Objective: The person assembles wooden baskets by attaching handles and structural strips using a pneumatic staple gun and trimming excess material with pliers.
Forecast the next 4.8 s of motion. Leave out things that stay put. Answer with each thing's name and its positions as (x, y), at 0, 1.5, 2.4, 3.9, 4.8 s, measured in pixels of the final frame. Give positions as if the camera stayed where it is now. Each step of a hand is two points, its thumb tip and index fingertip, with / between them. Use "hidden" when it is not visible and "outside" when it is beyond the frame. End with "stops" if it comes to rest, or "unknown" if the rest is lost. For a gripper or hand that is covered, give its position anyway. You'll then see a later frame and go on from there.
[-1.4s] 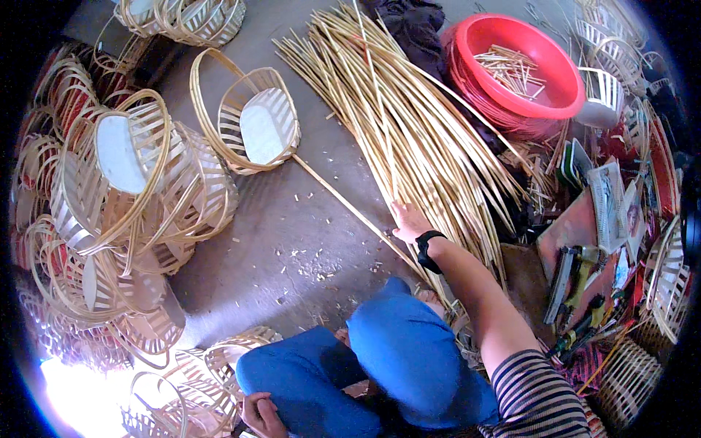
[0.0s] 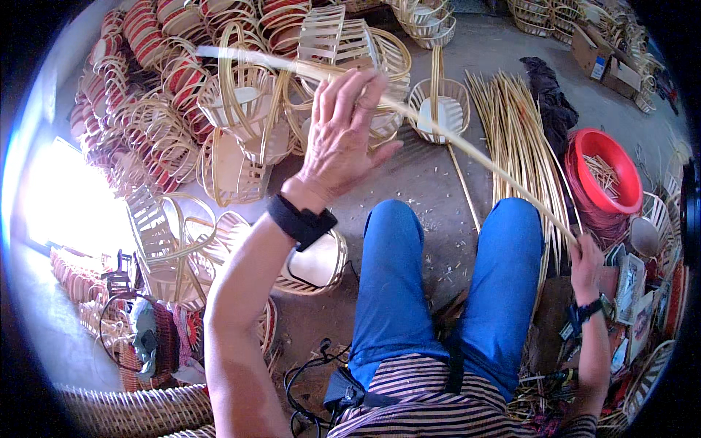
oval slatted wooden basket: (312, 261) (312, 261) (262, 225) (492, 245) (475, 245)
long thin bamboo strip: (422, 120) (465, 154) (571, 98) (442, 93) (479, 144)
yellow and black pneumatic staple gun: (586, 357) (586, 357) (586, 357) (586, 357) (600, 363)
left hand: (399, 123)/(391, 72) (378, 177)/(373, 154) (245, 200)/(243, 205) (453, 243)/(480, 178) (488, 254)/(507, 178)
right hand: (576, 237)/(583, 236) (560, 218)/(562, 221) (602, 234)/(593, 240) (487, 284)/(483, 287) (597, 346)/(595, 349)

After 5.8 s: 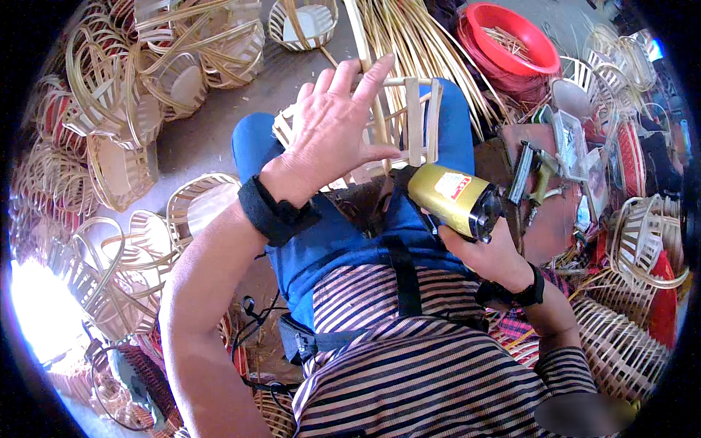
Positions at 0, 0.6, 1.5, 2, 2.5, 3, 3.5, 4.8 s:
oval slatted wooden basket: (361, 131) (362, 129) (342, 136) (350, 145) (340, 127) (320, 124) (321, 146) (320, 142)
long thin bamboo strip: (359, 38) (332, 16) (343, 2) (352, 11) (298, 11) outside outside (69, 115)
yellow and black pneumatic staple gun: (451, 203) (477, 190) (460, 118) (461, 109) (487, 137) (552, 218) (553, 224) (553, 224)
left hand: (399, 142)/(401, 47) (383, 116)/(326, 26) (378, 117)/(355, 35) (377, 115)/(367, 37) (356, 116)/(321, 38) (285, 10)/outside outside (136, 121)/(185, 141)
right hand: (450, 224)/(444, 203) (463, 211)/(463, 185) (452, 145)/(437, 114) (455, 139)/(438, 116) (483, 161)/(481, 130) (528, 208)/(544, 201) (444, 160)/(446, 116) unknown

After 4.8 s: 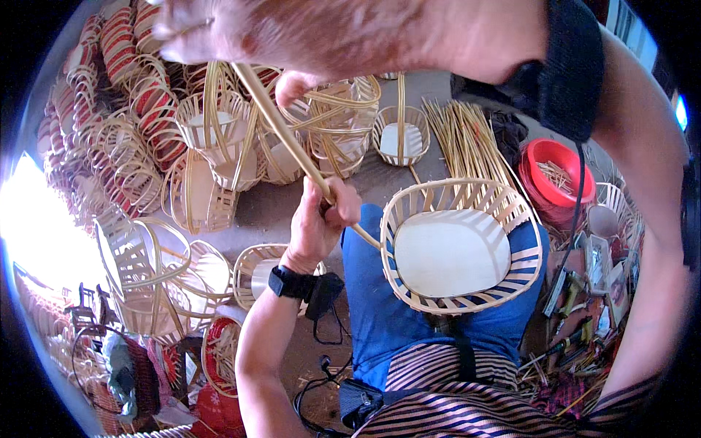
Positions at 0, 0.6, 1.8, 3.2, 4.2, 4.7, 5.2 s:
oval slatted wooden basket: (460, 246) (460, 246) (477, 238) (427, 235) (456, 252) stops
long thin bamboo strip: (274, 115) (432, 133) (509, 102) (402, 95) (454, 155) (460, 155) (461, 149)
yellow and black pneumatic staple gun: (575, 332) (575, 332) (575, 332) (575, 332) (575, 332) (580, 337) (585, 343)
left hand: (313, 167)/(342, 207) (327, 180)/(327, 215) (538, 117)/(532, 104) (516, 202)/(500, 203) (458, 250)/(473, 189) (462, 255)/(476, 207) (465, 258)/(485, 208)
right hand: (250, 68)/(223, 17) (440, 147)/(475, 118) (587, 149)/(587, 157) (523, 191)/(512, 183) (450, 266)/(431, 278) (567, 307)/(563, 311) (582, 327)/(583, 331)

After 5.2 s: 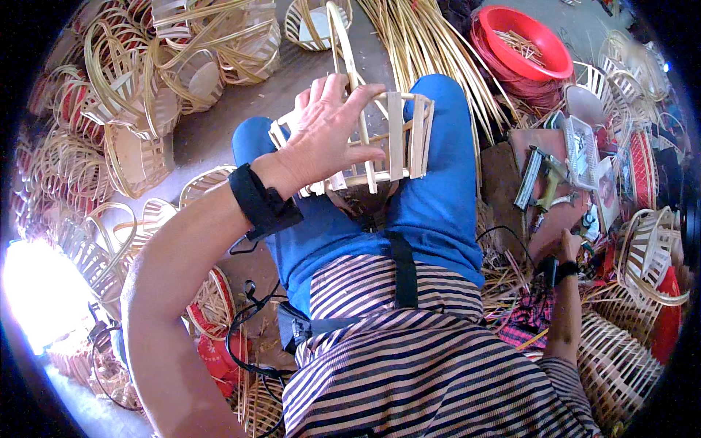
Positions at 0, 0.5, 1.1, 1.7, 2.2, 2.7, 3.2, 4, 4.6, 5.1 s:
oval slatted wooden basket: (356, 142) (359, 140) (364, 140) (362, 132) (363, 163) (359, 162) (360, 165) (321, 129) (300, 161) (278, 183)
long thin bamboo strip: (334, 16) (340, 24) (358, 34) (341, 19) outside outside outside outside (231, 54) (220, 57)
yellow and black pneumatic staple gun: (572, 239) (483, 221) (442, 203) (461, 204) (469, 190) (451, 181) (552, 186) (553, 221) (555, 234) (555, 234)
left hand: (378, 142)/(387, 78) (380, 142)/(389, 74) (394, 132)/(398, 68) (386, 126)/(363, 38) (393, 164)/(366, 83) (387, 160)/(371, 79) (314, 177)/(301, 133) (400, 122)/(401, 116) (216, 168)/(228, 160) (196, 160)/(207, 178)
right hand: (566, 219)/(568, 224) (483, 243)/(483, 218) (451, 226)/(446, 208) (463, 227)/(458, 201) (465, 211)/(462, 182) (453, 205)/(447, 177) (548, 195)/(553, 188) (551, 219)/(560, 219) (465, 157)/(474, 145) (442, 172)/(442, 169)

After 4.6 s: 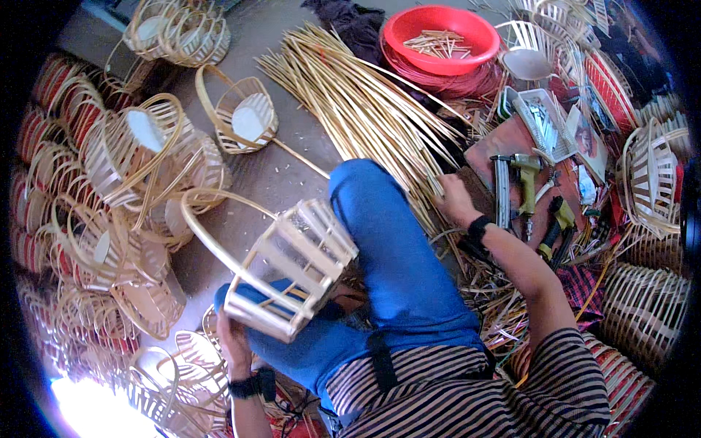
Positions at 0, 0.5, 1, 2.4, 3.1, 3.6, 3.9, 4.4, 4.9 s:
oval slatted wooden basket: (294, 268) (279, 309) (278, 334) (294, 330) (302, 314) (310, 280) (314, 269) (317, 249) (317, 246)
long thin bamboo strip: (188, 199) (179, 217) (183, 219) (187, 225) (174, 223) (180, 179) (200, 169) (216, 147) (211, 142)
long thin bamboo strip: hidden hidden hidden hidden hidden (380, 113) (348, 123) (240, 180) (247, 191)
left hand: (225, 305)/(232, 292) (204, 323)/(220, 328) (195, 332)/(213, 335) (199, 327)/(213, 332) (218, 341)/(231, 345) (263, 280)/(267, 289) (280, 239)/(279, 249) (289, 205)/(297, 202) (280, 199)/(267, 173)
right hand: (444, 188)/(447, 172) (429, 208)/(429, 203) (379, 227)/(374, 222) (400, 202)/(404, 197) (419, 180)/(421, 184) (446, 166)/(451, 167) (438, 174)/(430, 181) (361, 291)/(368, 283) (361, 293)/(366, 295)

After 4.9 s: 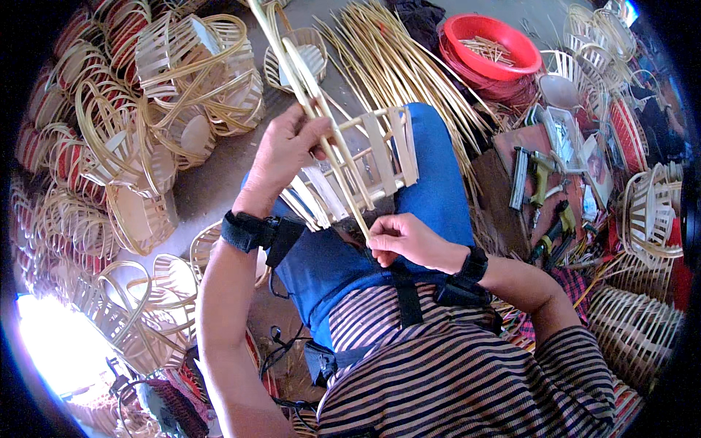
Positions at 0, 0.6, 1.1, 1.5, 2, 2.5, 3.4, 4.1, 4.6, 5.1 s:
oval slatted wooden basket: (350, 170) (353, 167) (357, 167) (365, 166) (363, 170) (365, 170) (358, 170) (364, 188) (330, 181) (303, 193)
long thin bamboo strip: (287, 44) (290, 64) (320, 88) (330, 74) (324, 75) (336, 79) (327, 58) (300, 28) (252, 43) (220, 53)
long thin bamboo strip: (301, 99) (315, 106) (335, 113) (347, 95) (342, 95) (354, 101) (347, 86) (343, 72) (234, 46) (169, 78)
yellow and black pneumatic staple gun: (556, 230) (556, 230) (565, 216) (554, 185) (446, 233) (445, 218) (462, 187) (440, 157) (529, 181) (560, 223)
left hand: (335, 111)/(323, 91) (359, 174)/(346, 88) (373, 172)/(352, 86) (382, 170)/(363, 83) (378, 160)/(350, 75) (386, 155)/(356, 66) (362, 79)/(342, 41) (354, 63)/(378, 74) (258, 78)/(241, 43) (200, 67)/(201, 55)
right hand: (376, 232)/(379, 237) (547, 194)/(554, 187) (559, 207)/(566, 205) (556, 199)/(556, 185) (464, 251)/(454, 221) (460, 234)/(452, 213) (473, 209)/(465, 180) (448, 181)/(438, 147) (531, 194)/(531, 170) (557, 228)/(574, 216)

